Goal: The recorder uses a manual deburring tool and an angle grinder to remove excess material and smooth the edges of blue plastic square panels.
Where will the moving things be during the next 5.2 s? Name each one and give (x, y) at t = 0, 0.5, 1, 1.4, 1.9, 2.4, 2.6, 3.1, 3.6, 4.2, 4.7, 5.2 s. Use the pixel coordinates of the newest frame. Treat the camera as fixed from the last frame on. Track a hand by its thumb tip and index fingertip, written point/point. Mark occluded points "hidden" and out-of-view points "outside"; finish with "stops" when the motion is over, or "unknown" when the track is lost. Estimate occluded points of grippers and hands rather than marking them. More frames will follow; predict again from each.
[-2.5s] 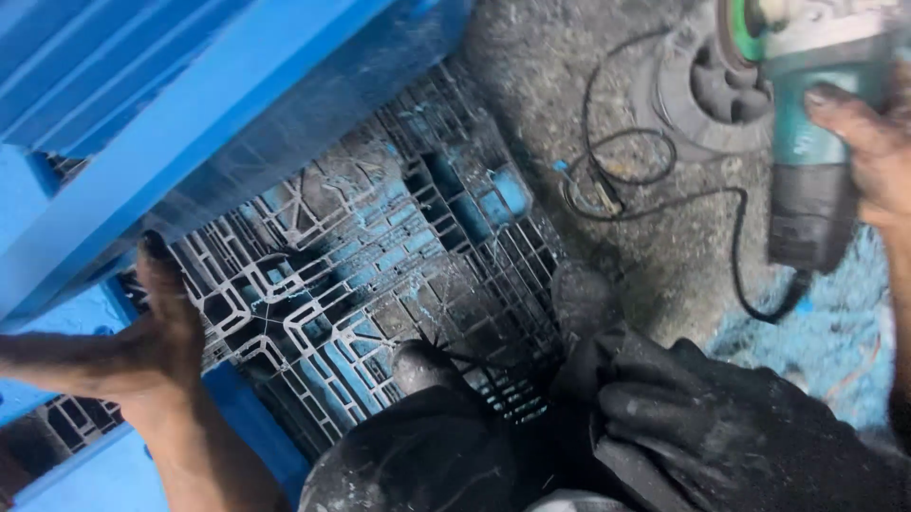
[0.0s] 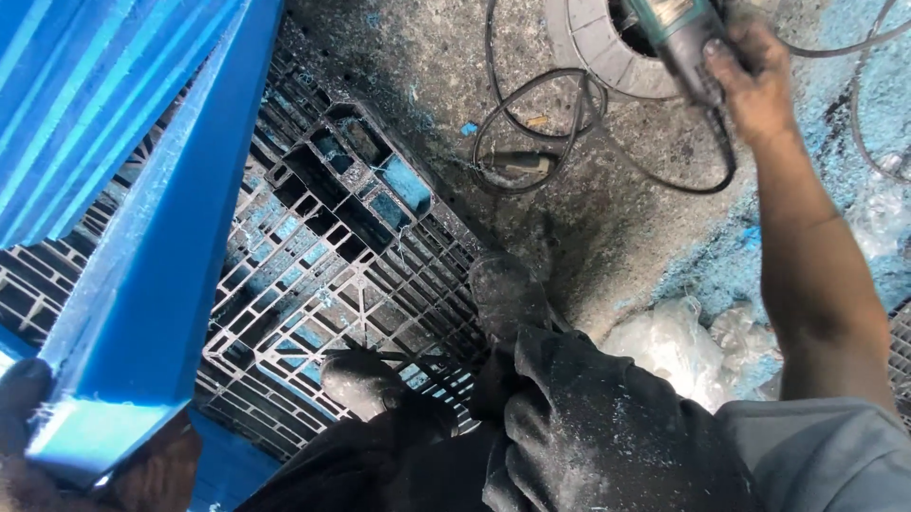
blue plastic square panel: hidden hidden (156, 297) (173, 297) (192, 284) (190, 279) (185, 280) (184, 282) (188, 286) (182, 306) (188, 316) (178, 333)
green corded angle grinder: (680, 31) (705, 26) (652, 11) stops
manual deburring tool: (518, 162) (518, 162) (516, 166) (474, 151) hidden hidden hidden (395, 60) (343, 121) (359, 205) (384, 297) (424, 426)
right hand: (717, 52)/(718, 33) (724, 18)/outside (512, 192)/(506, 163) (470, 153)/(474, 132) unknown

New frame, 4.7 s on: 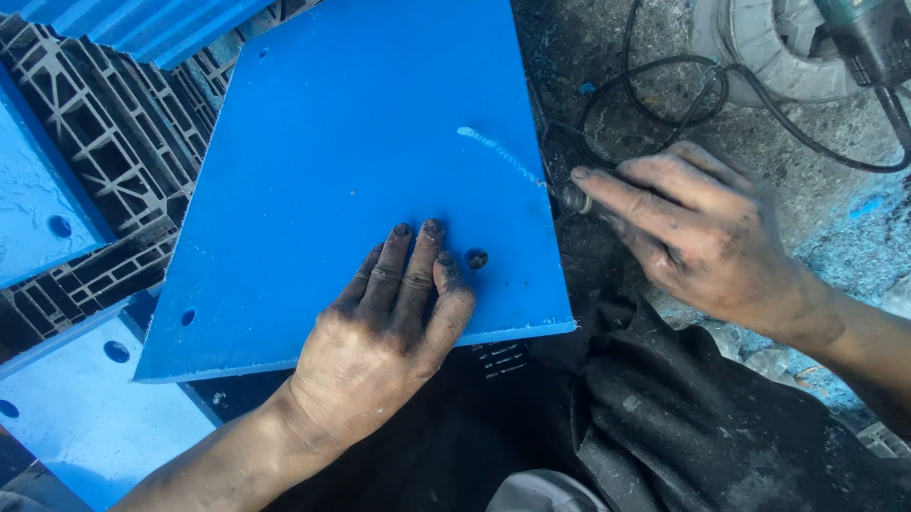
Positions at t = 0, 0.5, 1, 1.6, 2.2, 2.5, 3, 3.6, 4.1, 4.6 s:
blue plastic square panel: (373, 159) (362, 175) (393, 164) (412, 182) (376, 209) (384, 197) (355, 281) (324, 231) (400, 212) (391, 174)
manual deburring tool: (595, 206) (610, 345) (681, 227) (681, 245) (563, 325) (552, 349) (576, 200) (518, 261) (685, 174) (640, 24)
left hand: (445, 305)/(442, 271) (436, 298)/(435, 269) (522, 248)/(516, 220) (247, 263)/(227, 262) (521, 222)/(430, 114) (500, 213)/(431, 106) (358, 421)/(366, 342) (428, 335)/(439, 294) (510, 366)/(551, 322) (507, 347)/(549, 310)
right hand: (614, 216)/(581, 183) (641, 339)/(605, 315) (598, 301)/(612, 195) (632, 272)/(635, 206) (551, 336)/(544, 309) (536, 347)/(520, 338) (565, 153)/(547, 173) (476, 303)/(504, 269) (672, 150)/(658, 168) (621, 39)/(621, 22)

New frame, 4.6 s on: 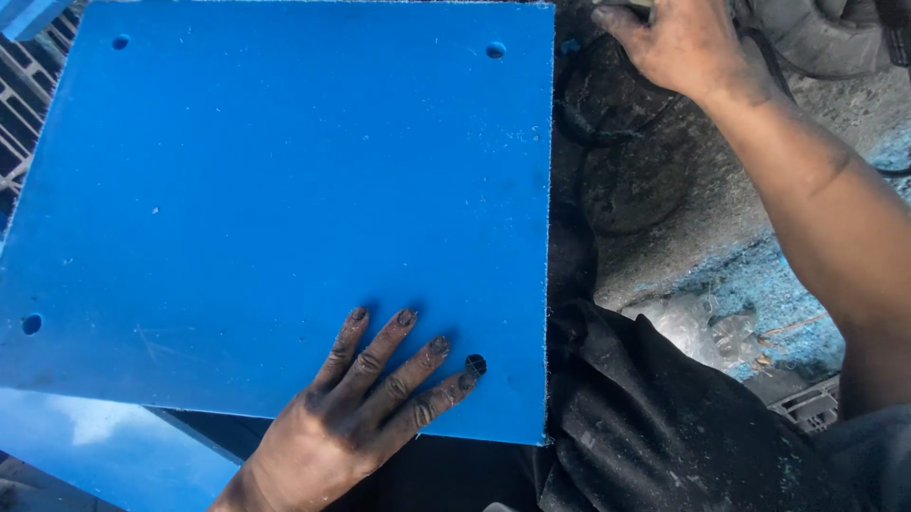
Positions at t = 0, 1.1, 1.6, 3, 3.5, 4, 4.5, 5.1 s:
blue plastic square panel: (292, 192) (311, 186) (351, 195) (361, 202) (355, 192) (374, 211) (368, 223) (325, 214)
manual deburring tool: (633, 7) (604, 60) (617, 167) (620, 175) (632, 271) (627, 449) (673, 429) (698, 221)
left hand: (423, 413)/(473, 378) (432, 411)/(481, 368) (434, 390)/(492, 350) (440, 378)/(516, 346) (444, 375)/(520, 348) (448, 361)/(529, 335) (452, 364)/(532, 342) (417, 410)/(481, 386)
right hand: (609, 24)/(612, 0) (595, 64)/(588, 46) (605, 173)/(597, 142) (603, 184)/(601, 161) (626, 285)/(618, 244) (650, 454)/(613, 415) (610, 419)/(630, 383) (644, 222)/(637, 190)

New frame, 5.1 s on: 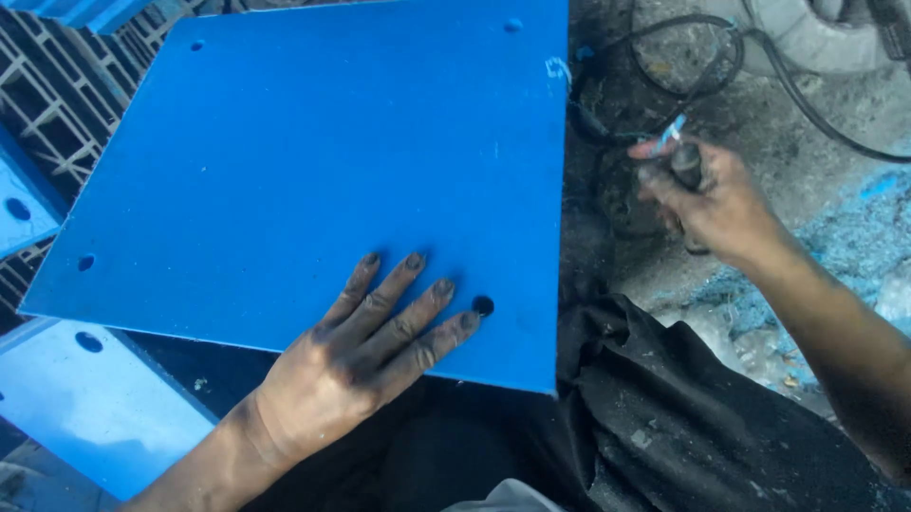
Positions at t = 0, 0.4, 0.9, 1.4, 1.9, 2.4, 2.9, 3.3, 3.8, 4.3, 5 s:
blue plastic square panel: (335, 164) (288, 216) (272, 255) (205, 294) (214, 302) (206, 224) (446, 17) (450, 17) (503, 8) (416, 92) (432, 35)
manual deburring tool: (688, 185) (551, 59) (535, 198) (420, 351) (407, 419) (473, 255) (679, 199) (702, 183) (734, 150) (737, 65) outside
left hand: (418, 347)/(472, 315) (373, 392)/(410, 367) (209, 427)/(218, 383) (408, 385)/(326, 341) (299, 255)/(142, 252) (250, 405)/(176, 305) (457, 126)/(511, 31) (245, 283)/(113, 187) (269, 173)/(298, 135) (351, 300)/(373, 239) (414, 275)/(435, 218)
right hand: (636, 190)/(629, 162) (516, 50)/(512, 53) (489, 209)/(501, 207) (408, 407)/(431, 366) (418, 473)/(416, 433) (435, 267)/(404, 250) (664, 162)/(802, 3) (665, 127)/outside (728, 99)/(832, 28) (702, 58)/(700, 17) outside

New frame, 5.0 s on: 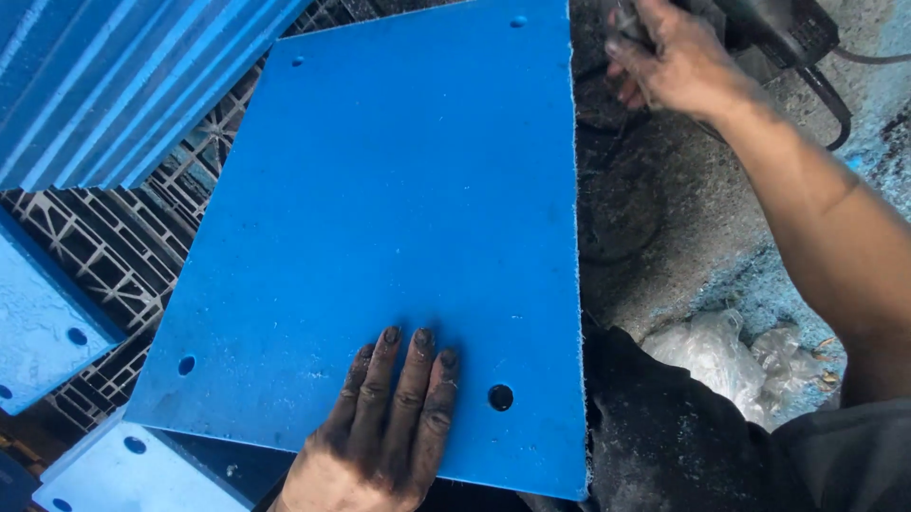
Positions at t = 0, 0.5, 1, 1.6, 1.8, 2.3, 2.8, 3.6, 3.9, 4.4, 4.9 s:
blue plastic square panel: (399, 220) (407, 220) (404, 216) (402, 216) (403, 217) (435, 218) (442, 229) (439, 237) (434, 242) (302, 282) (354, 298)
manual deburring tool: (633, 40) (622, 35) (628, 33) (622, 102) (624, 139) (669, 264) (695, 369) (804, 450) (799, 423) (583, 108) (574, 201)
left hand: (429, 413)/(436, 359) (435, 405)/(442, 347) (437, 398)/(443, 347) (445, 397)/(449, 345) (444, 392)/(455, 342) (486, 389)/(498, 327) (493, 381)/(511, 318) (506, 373)/(523, 315) (485, 396)/(505, 337) (319, 477)/(352, 445) (260, 454)/(277, 427)
right hand: (611, 50)/(609, 15) (618, 40)/(629, 27) (624, 45)/(632, 33) (624, 121)/(611, 77) (626, 159)/(610, 114) (669, 283)/(657, 231) (700, 387)/(693, 335) (739, 447)/(751, 395) (714, 429)/(719, 415) (554, 118)/(556, 102) (539, 229)/(581, 205)

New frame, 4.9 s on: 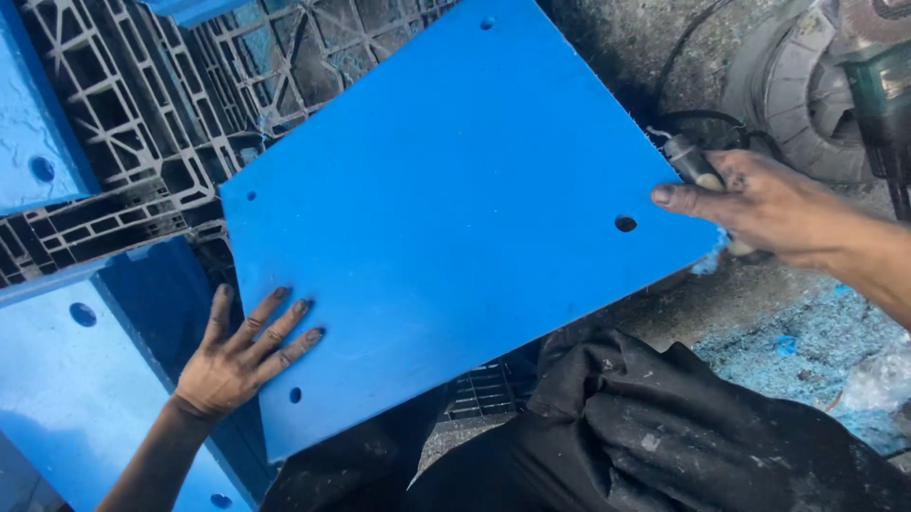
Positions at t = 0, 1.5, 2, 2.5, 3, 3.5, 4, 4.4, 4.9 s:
blue plastic square panel: (448, 213) (441, 184) (443, 184) (441, 178) (443, 171) (475, 168) (498, 172) (537, 150) (532, 130)
manual deburring tool: (705, 185) (657, 54) (650, 60) (659, 60) (683, 123) (720, 221) (747, 314) (753, 359) (787, 256)
left hand: (285, 345)/(320, 321) (496, 328)/(520, 283) (496, 323)/(517, 279) (497, 319)/(517, 279) (503, 307)/(521, 269) (521, 306)/(554, 256) (526, 303)/(570, 245) (533, 278)/(590, 204) (537, 254)/(573, 211)
right hand: (661, 201)/(702, 192) (654, 73)/(662, 51) (652, 77)/(666, 70) (661, 73)/(651, 55) (681, 136)/(670, 104) (722, 236)/(715, 197) (745, 336)/(743, 291) (768, 364)/(757, 334) (752, 260)/(744, 222)

